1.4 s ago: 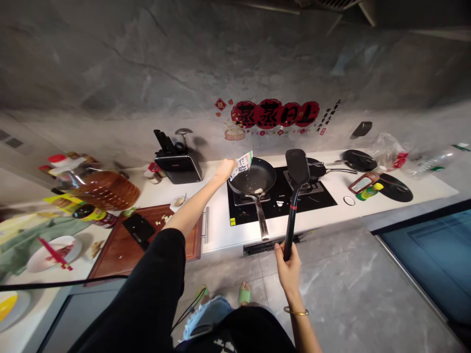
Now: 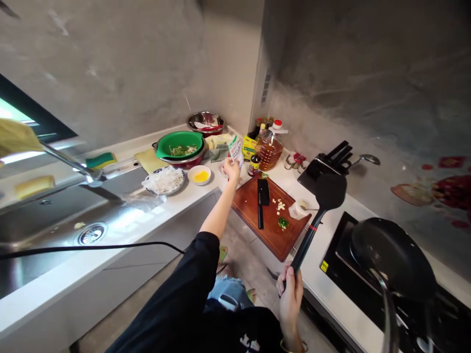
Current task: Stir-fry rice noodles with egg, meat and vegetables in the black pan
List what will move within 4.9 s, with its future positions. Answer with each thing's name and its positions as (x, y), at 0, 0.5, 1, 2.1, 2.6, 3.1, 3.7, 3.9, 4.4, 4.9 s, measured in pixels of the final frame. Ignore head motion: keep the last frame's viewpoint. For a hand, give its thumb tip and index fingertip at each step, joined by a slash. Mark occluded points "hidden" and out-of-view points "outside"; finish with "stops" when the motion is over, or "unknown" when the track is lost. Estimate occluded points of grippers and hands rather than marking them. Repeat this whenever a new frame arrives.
black spatula: (316, 222) (287, 186) (270, 173) hidden hidden outside outside outside outside outside
white egg bowl: (199, 176) (199, 176) hidden (258, 178) (363, 226) (403, 242) (443, 251) (460, 257) outside (456, 220)
left hand: (237, 161)/(237, 161) (242, 150)/(243, 147) unknown
right hand: (291, 268)/(286, 265) (258, 216)/(257, 219) (247, 203)/(248, 207) unknown

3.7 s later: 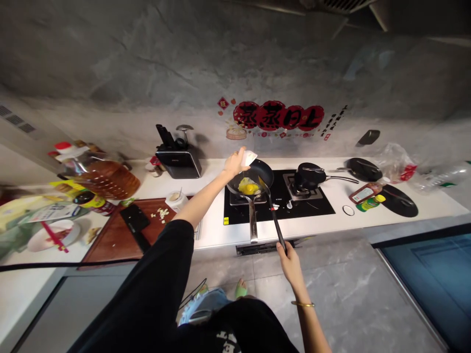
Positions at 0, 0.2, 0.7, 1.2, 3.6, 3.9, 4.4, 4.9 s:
black spatula: (271, 205) (272, 205) (271, 203) (248, 189) outside (205, 204) (267, 198) (261, 198)
white egg bowl: (247, 158) (249, 156) (249, 148) (216, 140) outside stops
left hand: (249, 168)/(244, 150) (249, 168)/(248, 147) (248, 163)/(245, 141) (203, 141)/(191, 145) unknown
right hand: (279, 243)/(277, 243) (280, 241)/(278, 241) (278, 237)/(275, 239) (253, 219)/(246, 224) (16, 293)/(4, 309) (211, 239)/(219, 230) (276, 202)/(275, 196) (271, 203)/(270, 199)

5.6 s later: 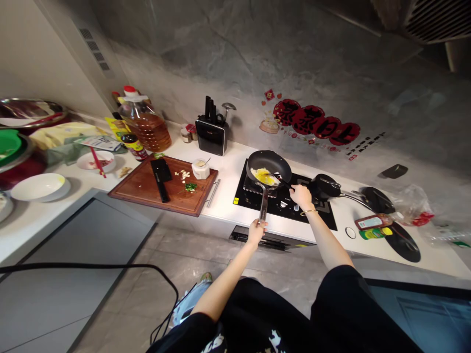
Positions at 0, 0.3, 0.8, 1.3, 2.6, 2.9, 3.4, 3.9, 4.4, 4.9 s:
black spatula: (286, 183) (289, 183) (284, 183) (286, 183) (275, 180) (293, 178) (279, 176) (273, 173) (275, 171) (282, 175)
right hand: (292, 189)/(291, 186) (297, 188)/(297, 187) (293, 186)/(291, 189) (294, 186)/(294, 191) (285, 185)/(283, 181) (304, 184)/(302, 181) (286, 180)/(286, 177) (282, 178)/(281, 176) (283, 175)/(283, 174) (293, 179)/(292, 178)

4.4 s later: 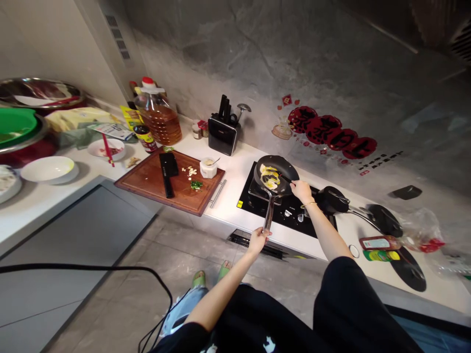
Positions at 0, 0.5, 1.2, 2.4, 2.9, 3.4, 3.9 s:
black spatula: (284, 178) (291, 185) (285, 174) (297, 183) (284, 177) (288, 174) (296, 188)
right hand: (292, 184)/(292, 182) (303, 190)/(301, 188) (290, 181)/(290, 178) (310, 191)/(309, 189) (292, 183)/(292, 181) (294, 179)/(294, 177) (308, 193)/(306, 193)

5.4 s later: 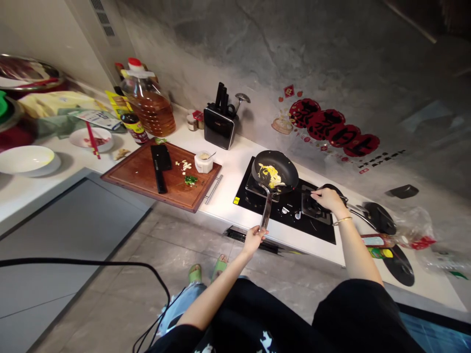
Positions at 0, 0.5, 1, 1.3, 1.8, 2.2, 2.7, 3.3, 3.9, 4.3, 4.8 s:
black spatula: (298, 187) (289, 182) (291, 182) (292, 181) (297, 183) (290, 176) (289, 177) (288, 186) (293, 191) (296, 195) (294, 181)
left hand: (267, 229)/(266, 232) (266, 224)/(266, 229) (268, 219)/(268, 226) (268, 220)/(268, 226) (268, 220)/(269, 225) (268, 220)/(268, 226) (268, 220)/(268, 226) (267, 220)/(268, 227) (267, 220)/(267, 227) (268, 216)/(269, 222) (268, 217)/(269, 226)
right hand: (313, 195)/(311, 193) (298, 186)/(296, 183) (299, 186)/(297, 184) (299, 185)/(297, 184) (309, 188)/(306, 187) (297, 181)/(295, 180) (300, 184)/(299, 181) (294, 194)/(294, 189) unknown

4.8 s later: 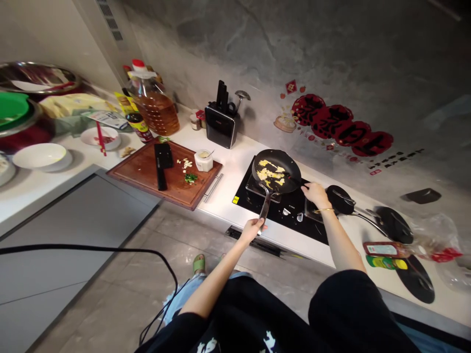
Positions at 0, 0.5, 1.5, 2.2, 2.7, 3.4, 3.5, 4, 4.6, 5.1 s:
left hand: (264, 218)/(266, 228) (263, 219)/(266, 230) (253, 215)/(257, 221) (252, 215)/(255, 221) (247, 213)/(251, 219) (233, 204)/(237, 206) (227, 200)/(232, 202) (206, 168)/(187, 159) (207, 164)/(198, 153) (207, 164)/(198, 153)
right hand: (302, 188)/(302, 188) (308, 189)/(307, 191) (305, 187)/(306, 183) (310, 193)/(309, 190) (311, 190)/(312, 189) (296, 197)/(302, 194) (295, 199)/(302, 197) (215, 156)/(225, 154) (205, 155)/(203, 155) (207, 147)/(206, 151)

